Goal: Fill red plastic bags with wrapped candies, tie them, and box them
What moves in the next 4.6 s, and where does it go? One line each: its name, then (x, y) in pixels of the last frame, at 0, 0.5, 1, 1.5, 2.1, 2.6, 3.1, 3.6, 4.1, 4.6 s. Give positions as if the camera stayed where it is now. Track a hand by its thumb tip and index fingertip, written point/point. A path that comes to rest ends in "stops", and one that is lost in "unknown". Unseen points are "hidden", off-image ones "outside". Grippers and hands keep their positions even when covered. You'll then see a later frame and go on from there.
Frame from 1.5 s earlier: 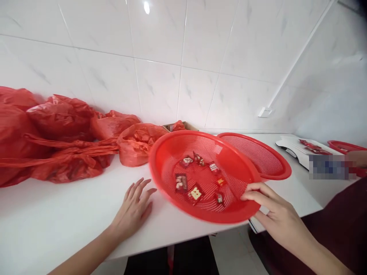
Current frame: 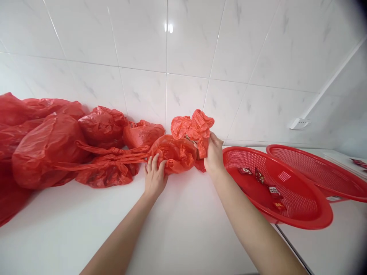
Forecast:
red plastic bag: (187, 167) (210, 194) (211, 238) (224, 274) (212, 241) (196, 226) (219, 253) (221, 257) (221, 261) (217, 231)
left hand: (166, 172)/(166, 162) (182, 188)/(186, 195) (198, 222)/(198, 224) (172, 220)/(171, 223) (216, 232)/(214, 216) (211, 226)/(204, 228) (161, 214)/(159, 205) (204, 225)/(204, 224) unknown

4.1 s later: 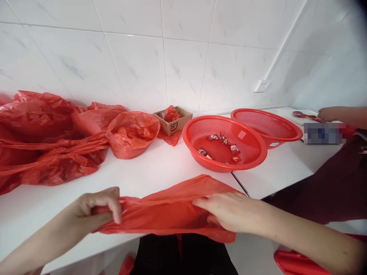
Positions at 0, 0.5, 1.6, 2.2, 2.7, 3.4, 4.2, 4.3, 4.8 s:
red plastic bag: (175, 210) (172, 190) (165, 194) (163, 192) (161, 194) (160, 196) (162, 191) (161, 193) (158, 191)
handful of dark red wrapped candies: (218, 138) hidden (172, 183) stops
handful of red and cream wrapped candies: hidden hidden hidden (223, 157) (203, 156) (196, 147) (175, 138) (164, 163) (156, 202)

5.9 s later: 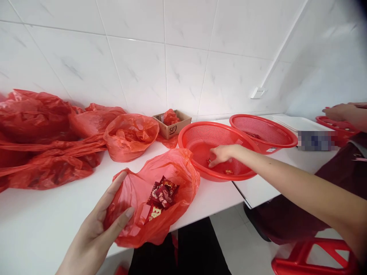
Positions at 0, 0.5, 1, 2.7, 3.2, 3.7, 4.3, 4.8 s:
red plastic bag: (154, 197) (155, 196) (155, 198) (130, 171) (143, 176) (131, 237) (127, 207) (146, 201)
red wrapped candy: (211, 161) (196, 131) (153, 207) hidden hidden hidden hidden hidden
right hand: (213, 166)/(215, 159) (191, 139)/(194, 136) (218, 170)/(215, 163) (208, 118)/(203, 109) (212, 98)/(204, 91) unknown

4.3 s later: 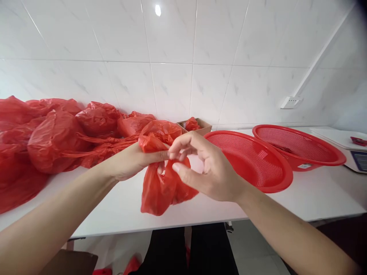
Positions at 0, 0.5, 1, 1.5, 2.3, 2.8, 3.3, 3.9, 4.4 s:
red plastic bag: (166, 177) (173, 184) (169, 191) (168, 193) (169, 189) stops
left hand: (176, 155)/(174, 163) (162, 162)/(173, 154) (135, 185)/(141, 189) (160, 177)/(161, 183) (162, 173)/(157, 184) (162, 173)/(157, 179) (164, 181)/(159, 178) (164, 175)/(158, 180) (158, 173)/(160, 179)
right hand: (179, 158)/(174, 149) (172, 158)/(163, 159) (204, 170)/(203, 178) (185, 184)/(184, 181) (173, 177)/(174, 174) (175, 175)/(175, 173) (176, 178)/(177, 176) (179, 178)/(178, 178) (185, 172)/(180, 172)

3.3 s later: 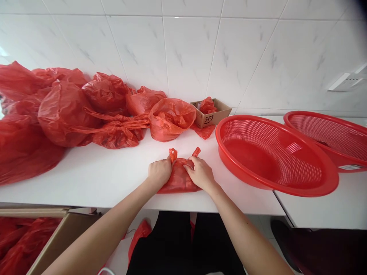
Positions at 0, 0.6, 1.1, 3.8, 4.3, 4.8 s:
red plastic colander basket: (330, 139) (330, 139) (330, 139) (330, 139) (344, 135) outside
left hand: (173, 165)/(169, 162) (173, 159)/(167, 164) (168, 157)/(169, 163) unknown
right hand: (186, 164)/(187, 161) (189, 164)/(188, 164) (197, 158)/(192, 158) (205, 179)/(197, 174) (341, 158)/(347, 154) outside

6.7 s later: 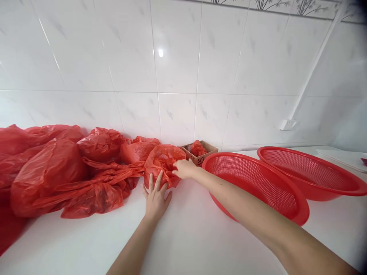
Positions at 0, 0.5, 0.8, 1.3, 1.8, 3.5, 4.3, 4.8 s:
red plastic bag: (168, 166) (188, 175) (201, 232) (198, 232) (211, 267) outside (235, 258) (227, 262)
red wrapped candy: hidden hidden hidden hidden hidden (219, 188) (221, 211) (222, 252)
left hand: (168, 191)/(169, 187) (152, 189)/(148, 178) (189, 226)/(189, 220) (162, 230)/(159, 229) (151, 231)/(146, 223) (186, 256)/(181, 218) (195, 244)/(180, 206) (195, 248)/(166, 206)
right hand: (173, 169)/(173, 167) (207, 164)/(202, 162) (225, 215)/(214, 203) outside/(242, 221) (251, 225)/(247, 226) (226, 192)/(215, 179) (224, 218)/(211, 213) (223, 198)/(214, 184)

